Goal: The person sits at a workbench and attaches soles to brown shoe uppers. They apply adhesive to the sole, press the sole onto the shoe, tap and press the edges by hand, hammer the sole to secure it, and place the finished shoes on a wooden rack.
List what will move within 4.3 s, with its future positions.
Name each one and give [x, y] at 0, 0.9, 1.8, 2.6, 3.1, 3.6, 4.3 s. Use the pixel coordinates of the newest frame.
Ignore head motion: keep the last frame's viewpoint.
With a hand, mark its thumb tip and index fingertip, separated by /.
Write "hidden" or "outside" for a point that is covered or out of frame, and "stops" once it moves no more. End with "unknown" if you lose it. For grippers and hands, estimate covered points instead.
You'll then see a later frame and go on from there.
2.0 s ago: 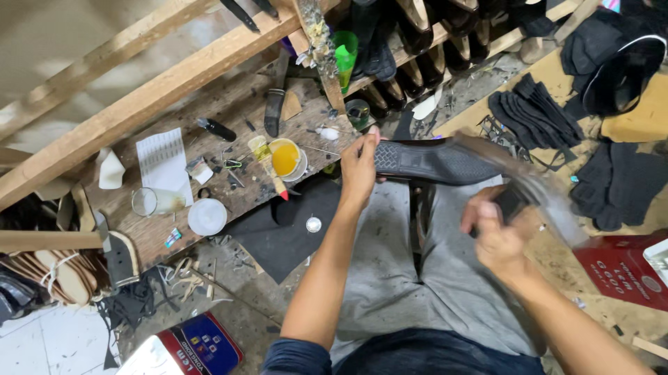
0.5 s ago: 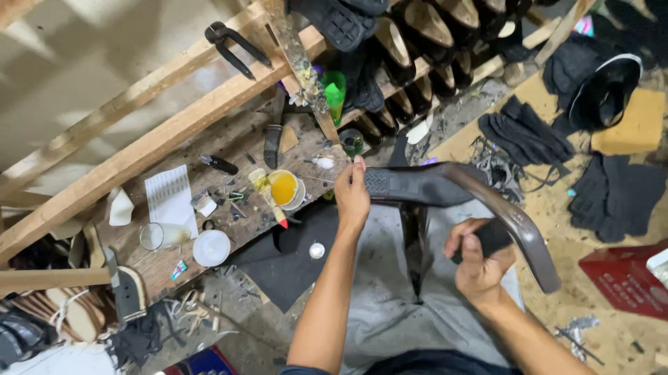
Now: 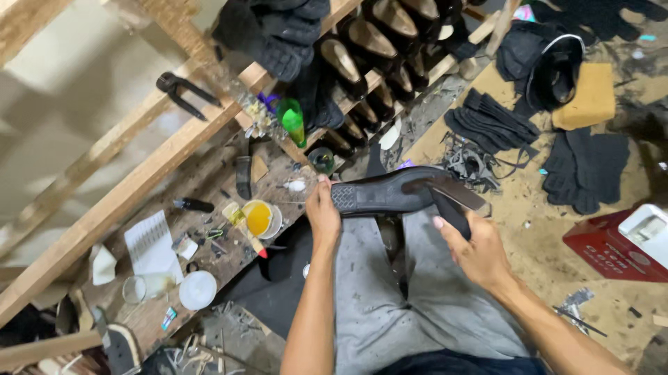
brown shoe with black sole on wooden last: [386, 194] [393, 192] [394, 193] [388, 191] [394, 191] [389, 192] [378, 211]
curved metal cobbler's hammer with black handle: [454, 200] [523, 217] [458, 208] [452, 222] [376, 204] [454, 206] [449, 337]
left hand: [322, 180]/[335, 189] [322, 178]/[335, 184] [329, 173]/[339, 185] [316, 180]/[334, 186] [312, 185]/[330, 187] [317, 183]/[332, 188] [301, 217]/[334, 211]
right hand: [437, 226]/[444, 235] [478, 220]/[477, 233] [437, 229]/[439, 231] [394, 234]/[390, 220] [383, 231]/[387, 221] [457, 239]/[455, 232] [478, 267]/[481, 258]

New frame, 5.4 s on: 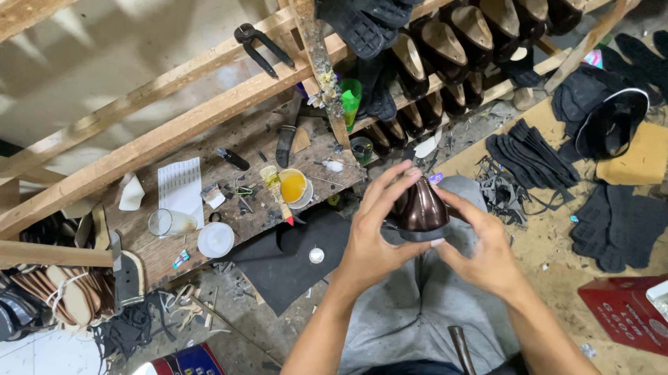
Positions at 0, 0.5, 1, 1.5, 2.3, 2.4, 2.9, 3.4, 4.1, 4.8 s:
brown shoe with black sole on wooden last: [420, 206] [463, 230] [436, 239] [455, 252] [468, 262] [469, 263] [464, 266] [489, 233] [463, 212] [430, 247]
left hand: [436, 243]/[418, 173] [381, 213]/[373, 190] [377, 183]/[376, 154] [417, 190]/[419, 160] [463, 231]/[465, 190] [458, 228]/[462, 192] [413, 223]/[430, 201] [390, 197]/[389, 163] [383, 195]/[371, 168] [399, 209]/[392, 183]
right hand: [436, 240]/[439, 186] [510, 234]/[504, 203] [486, 293]/[463, 253] [494, 310]/[449, 256] [460, 298]/[501, 295] [461, 300]/[499, 291] [477, 299]/[484, 288] [585, 256]/[575, 228] [558, 214]/[521, 202] [470, 290]/[444, 265]

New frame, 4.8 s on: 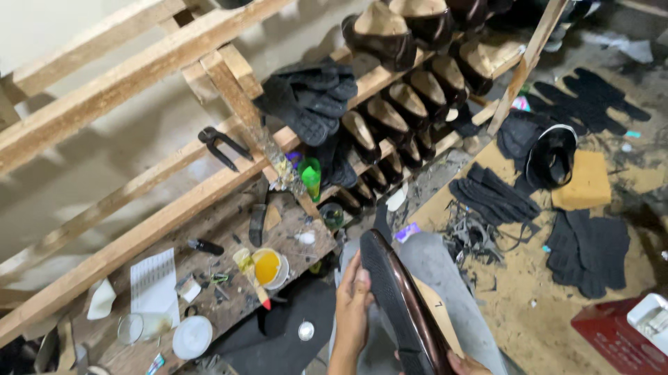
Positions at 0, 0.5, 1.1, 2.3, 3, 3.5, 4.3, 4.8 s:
brown shoe with black sole on wooden last: [409, 307] [439, 211] [422, 251] [402, 129] outside [170, 21] [170, 21] hidden
glossy brown shoe upper on wooden last: hidden outside outside outside outside outside [398, 255] [420, 267]
left hand: [369, 277]/[360, 250] [368, 280]/[371, 271] [355, 287]/[361, 278] [347, 283]/[352, 275] [335, 275]/[337, 266] outside [396, 333]/[375, 318] [423, 256]/[417, 235]
right hand: [455, 349]/[426, 324] [461, 254]/[440, 237] [432, 277]/[431, 273] [428, 210]/[418, 172] [170, 40]/outside [437, 306]/[431, 298] [444, 287]/[422, 252] [413, 304]/[418, 252]

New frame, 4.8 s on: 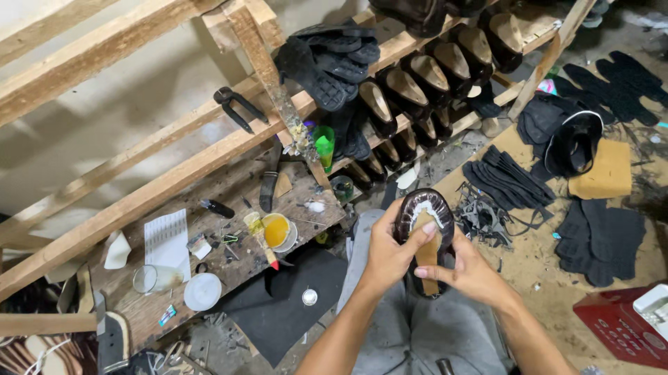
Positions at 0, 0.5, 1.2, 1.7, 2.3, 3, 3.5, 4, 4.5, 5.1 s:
curved metal cobbler's hammer with black handle: [446, 368] [446, 368] [446, 368] outside [489, 244] [483, 249] [481, 312] outside stops
glossy brown shoe upper on wooden last: [426, 240] [394, 218] [392, 217] [396, 229] [392, 231] [392, 234] [387, 238] [412, 176] [415, 197] [413, 190]
left hand: [430, 225]/[426, 205] [364, 179]/[368, 173] [349, 197]/[347, 190] [357, 223]/[350, 216] [356, 223]/[346, 216] [358, 227]/[348, 216] [352, 235]/[343, 222] [382, 198]/[349, 165] [387, 213]/[373, 195] [385, 203]/[361, 179]
right hand: [416, 274]/[425, 224] [452, 252]/[432, 233] [480, 245]/[455, 221] outside/[481, 373] [482, 269]/[491, 252] [483, 273]/[491, 261] [484, 331]/[487, 312] [468, 152]/[444, 156] [447, 162]/[436, 173] [447, 151]/[431, 156]

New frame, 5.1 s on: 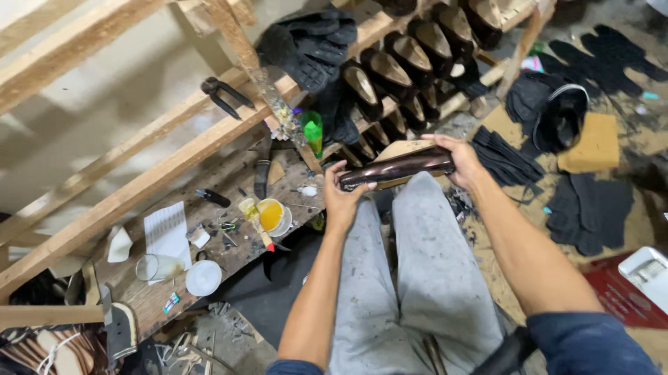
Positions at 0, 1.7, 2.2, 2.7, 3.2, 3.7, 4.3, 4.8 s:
glossy brown shoe upper on wooden last: [398, 166] [402, 217] [401, 217] [398, 232] [360, 200] [349, 195] stops
black rubber sole: hidden outside outside outside [409, 223] [369, 226] stops
left hand: [372, 180]/[348, 159] [404, 218]/[399, 200] [403, 218]/[399, 203] [397, 220]/[392, 203] [365, 194]/[347, 161] [351, 196]/[343, 166] [356, 198]/[345, 173] [359, 193]/[349, 170]
right hand: [429, 126]/[415, 132] outside unknown

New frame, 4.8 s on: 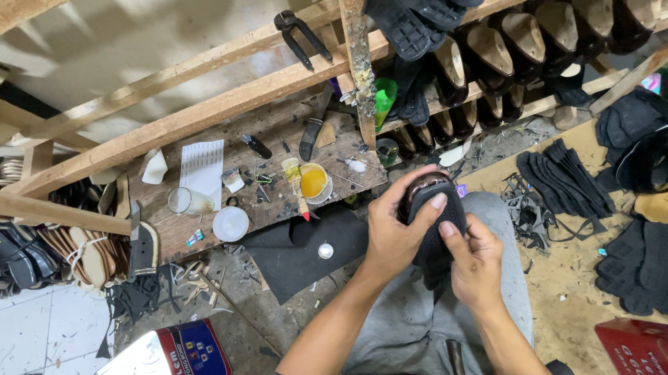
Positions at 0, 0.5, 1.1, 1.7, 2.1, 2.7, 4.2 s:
glossy brown shoe upper on wooden last: [428, 198] [425, 199] [408, 218] [401, 213] [388, 209] [397, 197] [442, 206]
black rubber sole: [436, 231] [433, 231] [415, 243] [400, 222] [385, 212] [400, 189] [441, 216]
left hand: [441, 199]/[435, 168] [434, 197]/[432, 167] [419, 217]/[418, 190] [388, 179]/[393, 162] [362, 163]/[369, 149] [336, 132]/[367, 131] [412, 217]/[375, 189]
right hand: [445, 227]/[442, 228] [442, 227]/[440, 230] [420, 242]/[428, 256] [406, 230]/[405, 236] [399, 232]/[398, 242] [410, 195]/[406, 209] [490, 250]/[491, 232]

